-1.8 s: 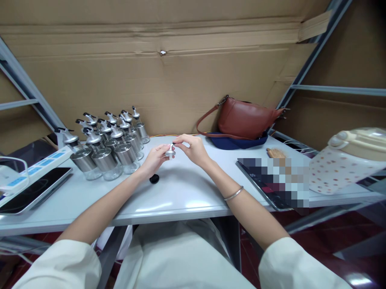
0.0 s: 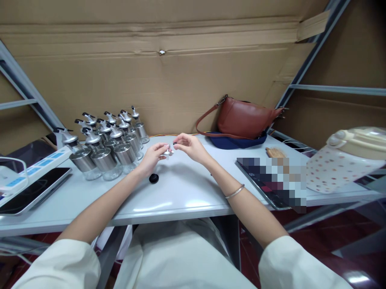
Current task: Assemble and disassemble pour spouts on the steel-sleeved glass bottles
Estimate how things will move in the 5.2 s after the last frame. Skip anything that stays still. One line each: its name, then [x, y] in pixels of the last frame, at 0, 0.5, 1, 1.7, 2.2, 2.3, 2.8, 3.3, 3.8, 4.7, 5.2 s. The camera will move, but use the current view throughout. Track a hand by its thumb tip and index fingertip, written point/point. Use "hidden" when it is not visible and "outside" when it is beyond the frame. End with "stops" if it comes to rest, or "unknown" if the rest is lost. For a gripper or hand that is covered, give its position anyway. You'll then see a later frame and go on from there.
left hand: [171, 145]/[171, 148] [173, 148]/[173, 151] [175, 152]/[172, 152] [173, 147]/[173, 151] [172, 146]/[169, 149] [172, 146]/[169, 149] [174, 154]/[172, 152] [172, 150]/[173, 149] [170, 147]/[171, 148] stops
right hand: [173, 147]/[175, 144] [173, 146]/[172, 148] [171, 147]/[177, 153] [170, 146]/[176, 149] [172, 147]/[171, 150] [172, 146]/[171, 149] [171, 146]/[176, 156] [173, 144]/[177, 151] [173, 144]/[175, 150] stops

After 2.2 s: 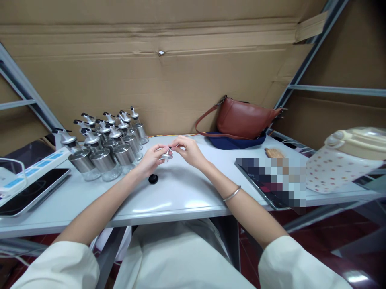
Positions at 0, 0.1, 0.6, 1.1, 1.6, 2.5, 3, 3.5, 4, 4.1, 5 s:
left hand: [171, 147]/[168, 150] [171, 147]/[169, 149] [173, 155]/[171, 153] [171, 151]/[172, 150] [169, 147]/[170, 148] [170, 146]/[171, 151] [168, 146]/[170, 152] [172, 151]/[172, 151] [171, 147]/[169, 151] [170, 145]/[169, 151] [172, 152]/[170, 152]
right hand: [171, 147]/[170, 150] [171, 147]/[170, 149] [170, 147]/[175, 157] [173, 144]/[176, 152] [173, 144]/[174, 150] [174, 145]/[175, 151] [174, 146]/[172, 150] [173, 145]/[178, 154] [171, 148]/[172, 150] [171, 149]/[172, 147] [172, 145]/[177, 153]

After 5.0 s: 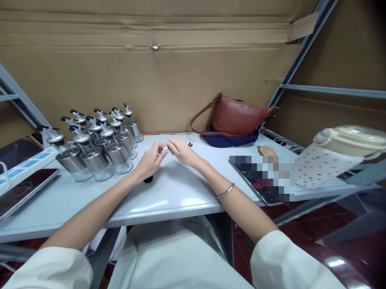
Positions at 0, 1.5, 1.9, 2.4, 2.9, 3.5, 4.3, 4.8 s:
right hand: [167, 144]/[172, 152] [167, 142]/[171, 149] [166, 148]/[170, 156] [167, 147]/[165, 147] [166, 146]/[172, 156] [162, 147]/[172, 146] [162, 151]/[169, 151] [164, 142]/[171, 145]

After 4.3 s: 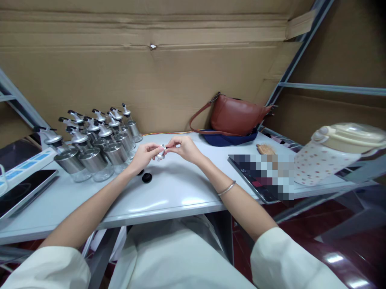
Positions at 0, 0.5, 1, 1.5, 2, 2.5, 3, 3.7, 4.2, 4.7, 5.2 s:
left hand: [165, 148]/[163, 152] [167, 147]/[166, 149] [169, 149]/[170, 152] [165, 150]/[165, 149] [167, 147]/[166, 149] [166, 148]/[164, 148] [163, 152]/[168, 154] [164, 148]/[164, 146] [163, 143]/[164, 143] [164, 147]/[165, 150] [165, 148]/[167, 151]
right hand: [161, 151]/[168, 150] [163, 141]/[170, 144] [166, 139]/[172, 150] [164, 142]/[169, 147] [164, 142]/[168, 141] [163, 142]/[169, 144] [162, 143]/[171, 153] [166, 144]/[169, 153] [165, 141]/[163, 144] [162, 148]/[153, 142] [163, 148]/[157, 149]

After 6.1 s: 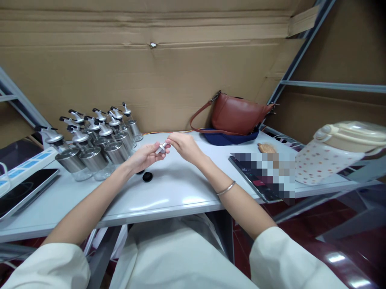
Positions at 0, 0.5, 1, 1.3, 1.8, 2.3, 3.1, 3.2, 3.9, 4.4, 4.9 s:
silver pour spout: [161, 149] [162, 146] [164, 149] [164, 148] [167, 148] [171, 139] [175, 131] [174, 133] [172, 138] [172, 138] [169, 142]
round black spout stopper: [148, 177] [148, 177] [148, 177] [148, 177] [148, 177] [148, 177] [149, 176] [154, 174] [162, 142] stops
left hand: [161, 143]/[168, 147] [166, 153]/[169, 145] [168, 154]/[170, 148] [165, 149]/[169, 146] [167, 153]/[171, 145] [155, 167]/[158, 146] [152, 173]/[150, 174] [155, 171]/[153, 172] [162, 142]/[157, 143] stops
right hand: [166, 140]/[168, 147] [163, 139]/[167, 151] [163, 139]/[165, 151] [163, 136]/[171, 152] [165, 138]/[172, 148] [172, 129]/[174, 144] [178, 122]/[180, 138] [176, 124]/[180, 141] [171, 132]/[176, 144] [171, 134]/[178, 144] [169, 140]/[174, 149]

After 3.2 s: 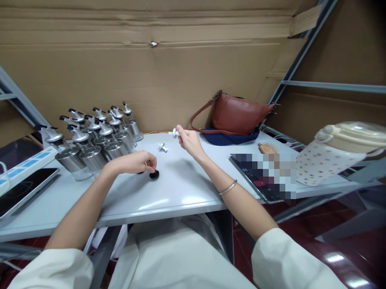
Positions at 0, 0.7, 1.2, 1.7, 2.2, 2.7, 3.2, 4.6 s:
silver pour spout: [175, 133] [173, 138] [173, 138] [170, 142] [168, 140] [166, 139] [166, 141] [165, 145]
round black spout stopper: [154, 174] [163, 142] [164, 140] [164, 142] [163, 141] [159, 139] [160, 141] [160, 145]
left hand: [156, 171]/[153, 172] [163, 142]/[157, 143] [164, 141]/[160, 143] [164, 143]/[160, 145] [163, 144]/[160, 138] [160, 141]/[160, 138] [160, 142]/[161, 140] [163, 147]/[159, 143]
right hand: [177, 124]/[181, 141] [171, 132]/[177, 144] [172, 134]/[179, 144] [170, 139]/[174, 148] [169, 141]/[171, 147] [168, 140]/[165, 139] [169, 140]/[164, 139] [164, 143]/[166, 149]

